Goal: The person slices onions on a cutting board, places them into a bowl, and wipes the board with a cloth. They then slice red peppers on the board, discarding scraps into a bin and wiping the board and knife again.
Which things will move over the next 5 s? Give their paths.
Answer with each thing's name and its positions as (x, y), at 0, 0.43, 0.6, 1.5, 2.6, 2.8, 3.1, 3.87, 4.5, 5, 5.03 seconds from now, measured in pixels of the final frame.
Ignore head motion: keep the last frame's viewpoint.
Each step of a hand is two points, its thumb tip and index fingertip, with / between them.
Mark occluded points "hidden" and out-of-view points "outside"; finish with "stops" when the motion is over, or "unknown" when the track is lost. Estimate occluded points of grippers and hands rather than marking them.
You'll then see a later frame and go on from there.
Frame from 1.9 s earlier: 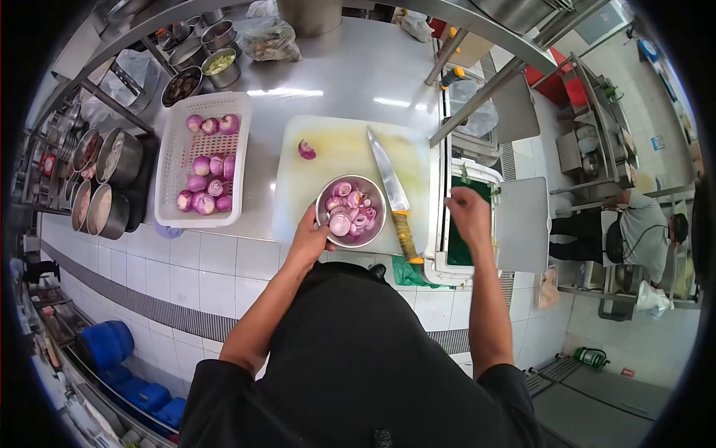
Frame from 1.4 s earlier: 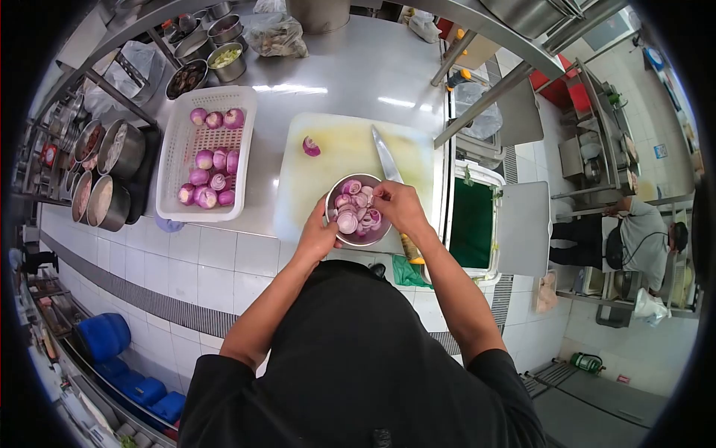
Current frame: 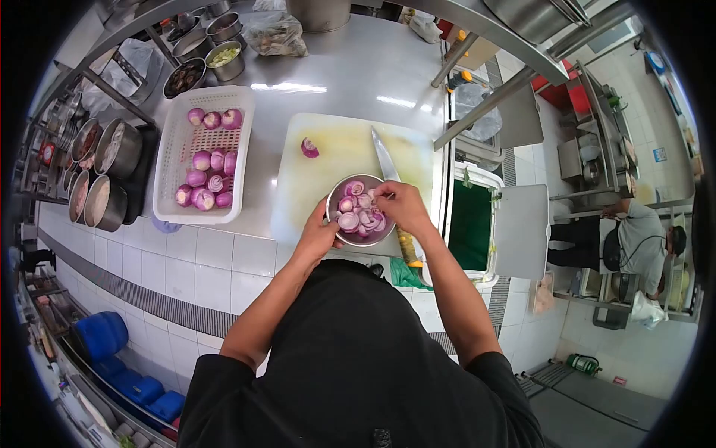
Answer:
small steel bowl of onion slices: (361, 209) (349, 193) (351, 181) (348, 139) stops
yellow-handled chef's knife: (392, 176) (392, 176) (392, 176) (398, 222) (395, 241) (421, 265) (462, 285) (419, 241) (423, 255) (441, 267) (441, 267)
peeled red onion: (232, 119) (232, 119) (232, 119) (232, 119) (232, 119) (232, 119) (232, 119) (232, 119) (220, 114) (336, 212) (339, 217)
peeled red onion: (202, 198) (202, 198) (202, 198) (202, 198) (204, 165) (221, 176) (210, 198) stops
left hand: (337, 226)/(336, 194) (325, 210)/(324, 185) (330, 200)/(330, 179) (168, 162)/(170, 159) (202, 164)/(209, 148) (223, 170)/(226, 164) (180, 180)/(183, 180) (205, 116)/(205, 115) (226, 112)/(220, 112) (340, 219)/(333, 200) (344, 224)/(336, 203)
right hand: (378, 200)/(377, 197) (452, 211)/(451, 208) (423, 232)/(429, 226) (417, 244)/(424, 229) (424, 258)/(428, 253) (427, 258)/(431, 251) (436, 270)/(437, 263) (429, 279)/(432, 273) (424, 283)/(428, 274) (417, 292)/(423, 281) (417, 293)/(423, 282)

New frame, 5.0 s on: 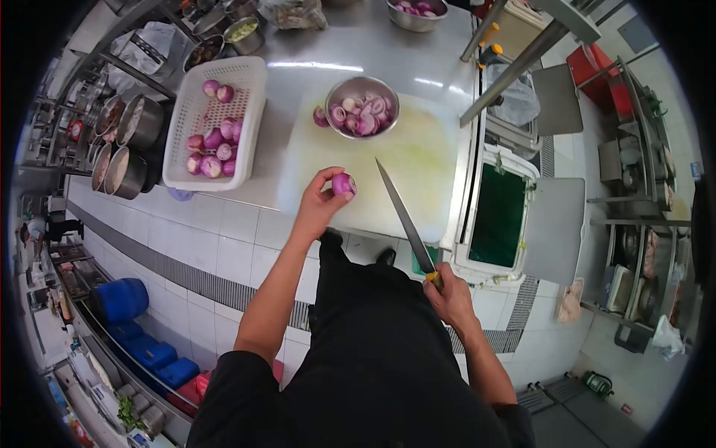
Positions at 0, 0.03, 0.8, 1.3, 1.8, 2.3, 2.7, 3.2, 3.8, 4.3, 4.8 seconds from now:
yellow-handled chef's knife: (417, 244) (418, 246) (413, 260) (415, 264) (396, 230) (410, 257) (410, 259) (405, 248) (377, 219) (410, 257) (406, 250)
peeled red onion: (342, 184) (345, 189) (363, 204) (363, 204) (364, 202) (362, 203) stops
left hand: (345, 192)/(340, 170) (350, 197)/(343, 174) (367, 213)/(363, 195) (368, 213)/(365, 196) (368, 211)/(364, 193) (366, 212)/(361, 194) stops
right hand: (425, 282)/(435, 270) (425, 283)/(435, 271) (429, 296)/(439, 292) (434, 302)/(443, 297) (412, 259)/(420, 253) (425, 288)/(434, 285) (429, 296)/(440, 293) (425, 285)/(435, 281) (393, 247)/(400, 243) (429, 291)/(440, 288) (428, 287)/(436, 282)

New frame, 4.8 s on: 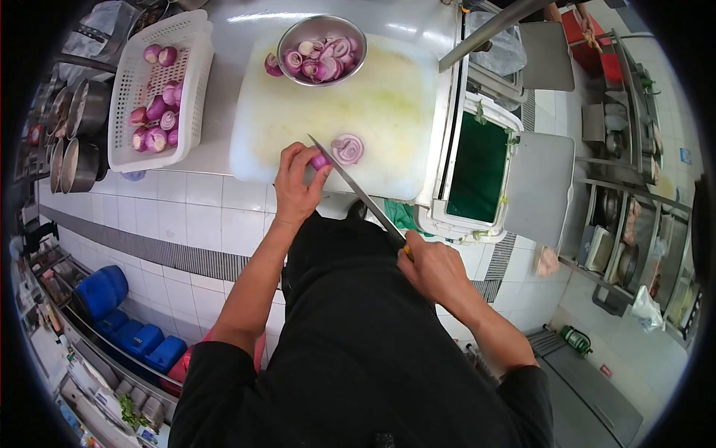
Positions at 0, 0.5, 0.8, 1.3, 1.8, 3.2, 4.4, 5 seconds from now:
yellow-handled chef's knife: (377, 213) (340, 176) (378, 212) (381, 223) (379, 219) (386, 198) (377, 210) (348, 175)
peeled red onion: (319, 161) (319, 161) (316, 162) (317, 161) (317, 161) (307, 169) (321, 154) (319, 152)
left hand: (327, 168)/(316, 151) (328, 168)/(316, 151) (325, 166)/(314, 151) (323, 165)/(313, 151) (325, 165)/(313, 151) (302, 178)/(300, 155) (330, 166)/(315, 143) (328, 163)/(313, 142)
right hand: (404, 255)/(413, 249) (361, 208)/(368, 202) (398, 247)/(408, 243) (404, 261)/(416, 258) (403, 259)/(415, 255) (403, 238)/(415, 235) (400, 249)/(411, 245) (370, 209)/(380, 201)

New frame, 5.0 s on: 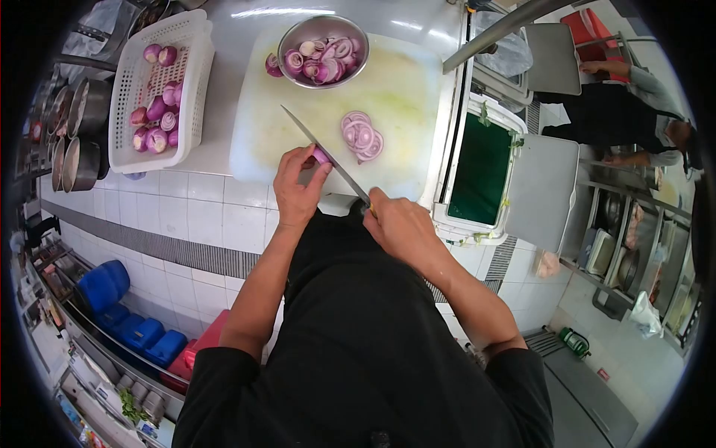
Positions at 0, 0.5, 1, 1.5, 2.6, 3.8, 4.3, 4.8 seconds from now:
yellow-handled chef's knife: (348, 179) (353, 190) (379, 219) (375, 215) (351, 190) (338, 165) (337, 175) (329, 169)
right hand: (370, 214)/(380, 206) (372, 225)/(382, 217) (401, 260)/(412, 257) (395, 254)/(405, 251) (373, 228)/(383, 223) (356, 202)/(365, 195) (357, 208)/(367, 201) (349, 202)/(357, 192)

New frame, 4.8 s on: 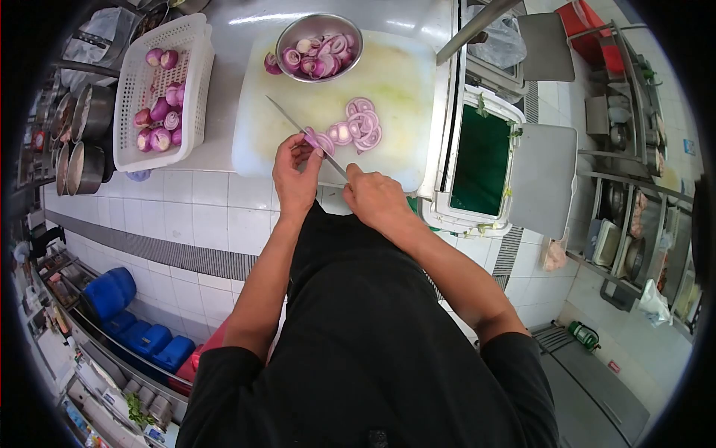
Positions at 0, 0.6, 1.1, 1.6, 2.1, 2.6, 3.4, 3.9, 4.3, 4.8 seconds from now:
yellow-handled chef's knife: (329, 159) (413, 196) (390, 181) (384, 118) (441, 183) (423, 183) (431, 193) (396, 202) (392, 213) (396, 216)
peeled red onion: (160, 109) (160, 109) (160, 109) (160, 109) (160, 109) (158, 109) (290, 127) (337, 147) (328, 153) (331, 156)
pile of red onion rings: (357, 125) (357, 125) (373, 127) (346, 45) (316, 51) stops
left hand: (320, 150)/(307, 137) (328, 160)/(309, 116) (363, 149)/(379, 106) (339, 67)/(353, 17) (293, 164)/(286, 141) (140, 119)/(139, 102) (272, 134)/(284, 105) (340, 158)/(331, 135) (336, 162)/(326, 140) (339, 160)/(332, 142)
right hand: (350, 190)/(357, 181) (424, 234)/(429, 234) (391, 210)/(391, 210) (386, 150)/(394, 157) (440, 211)/(443, 215) (424, 209)/(428, 214) (423, 218)/(424, 221) (408, 243)/(421, 238) (411, 255)/(423, 251) (419, 257)/(429, 252)

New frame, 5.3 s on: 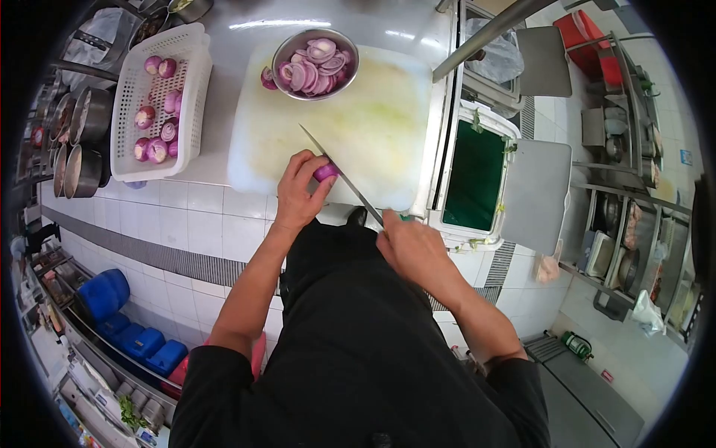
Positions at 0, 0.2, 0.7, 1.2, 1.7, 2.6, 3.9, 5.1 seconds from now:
yellow-handled chef's knife: (364, 202) (346, 182) (386, 227) (371, 214) (351, 193) (382, 231) (377, 227) (377, 226)
right hand: (383, 234)/(393, 227) (366, 211)/(373, 206) (408, 266)/(418, 261) (394, 251)/(404, 245) (371, 226)/(378, 221) (403, 268)/(414, 263) stops

